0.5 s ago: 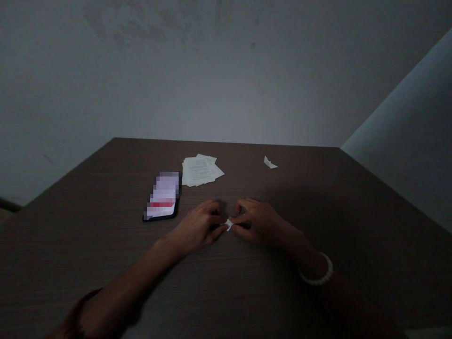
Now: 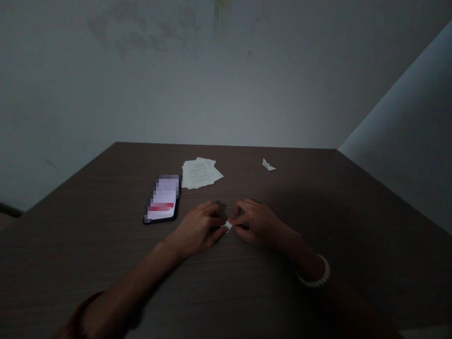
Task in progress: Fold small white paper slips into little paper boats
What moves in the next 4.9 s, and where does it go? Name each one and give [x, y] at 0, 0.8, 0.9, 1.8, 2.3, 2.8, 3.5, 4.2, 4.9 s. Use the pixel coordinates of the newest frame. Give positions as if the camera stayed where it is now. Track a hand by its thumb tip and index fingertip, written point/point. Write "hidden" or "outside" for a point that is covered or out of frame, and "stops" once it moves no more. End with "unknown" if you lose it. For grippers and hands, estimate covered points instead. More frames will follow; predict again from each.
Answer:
left hand: [226, 228]/[223, 230] [225, 227]/[226, 228] [226, 227]/[225, 229] [227, 228]/[223, 231] [225, 228]/[222, 229] [220, 221]/[224, 223] [219, 222]/[215, 226] [223, 220]/[220, 218] [222, 220]/[224, 219]
right hand: [234, 227]/[229, 226] [232, 220]/[232, 222] [231, 219]/[232, 222] [237, 216]/[239, 219] [239, 212]/[238, 214] [230, 218]/[234, 221] [231, 217]/[235, 219] [231, 218]/[233, 217] [228, 224]/[231, 220]

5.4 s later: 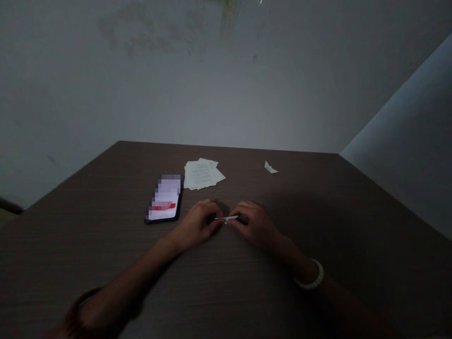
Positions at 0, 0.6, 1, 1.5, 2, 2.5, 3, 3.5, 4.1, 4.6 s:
left hand: [223, 219]/[221, 221] [225, 221]/[225, 227] [224, 223]/[224, 226] [224, 219]/[225, 221] [224, 220]/[223, 227] [223, 218]/[221, 229] [221, 214]/[224, 215] [222, 216]/[225, 219] [224, 219]/[229, 217] [224, 220]/[229, 216]
right hand: [229, 222]/[230, 220] [230, 221]/[229, 222] [232, 220]/[232, 223] [234, 215]/[236, 218] [233, 216]/[234, 219] [234, 213]/[235, 217] [231, 220]/[231, 221] [227, 227]/[229, 227] stops

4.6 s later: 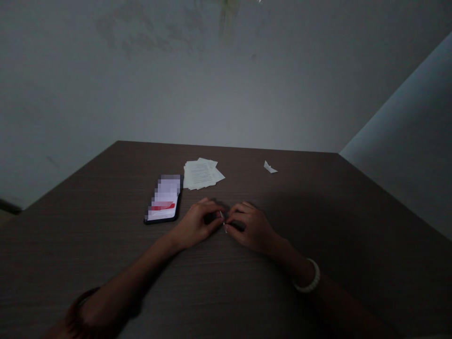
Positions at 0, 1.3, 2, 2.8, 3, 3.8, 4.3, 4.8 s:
left hand: [222, 220]/[228, 216] [218, 221]/[227, 215] [221, 222]/[225, 221] [226, 222]/[227, 223] [226, 221]/[226, 222] [221, 226]/[226, 224] stops

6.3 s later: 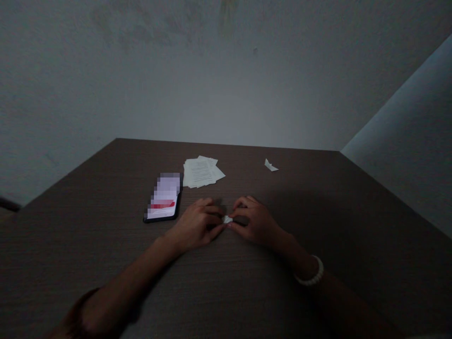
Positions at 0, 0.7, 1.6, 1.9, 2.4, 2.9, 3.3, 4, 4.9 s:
left hand: [225, 226]/[224, 228] [227, 226]/[224, 229] [226, 227]/[221, 230] [226, 227]/[223, 226] [226, 226]/[225, 223] [224, 232]/[217, 232] [225, 234]/[221, 238] [227, 225]/[226, 222] [224, 226]/[225, 219]
right hand: [229, 226]/[229, 219] [229, 213]/[232, 214] [237, 212]/[236, 213] [231, 219]/[230, 220] [232, 218]/[231, 220] [232, 218]/[231, 219] [231, 218]/[230, 219] [229, 222]/[228, 218] [229, 222]/[230, 217]

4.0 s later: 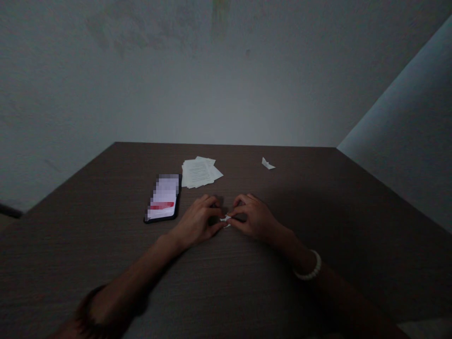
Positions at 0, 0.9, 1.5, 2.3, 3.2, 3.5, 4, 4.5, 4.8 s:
small folded white paper slip: [226, 219] [226, 220] [225, 214] stops
left hand: [226, 224]/[226, 221] [224, 225]/[224, 218] [222, 216]/[220, 223] stops
right hand: [229, 221]/[228, 217] [228, 221]/[229, 216] [227, 213]/[229, 213] stops

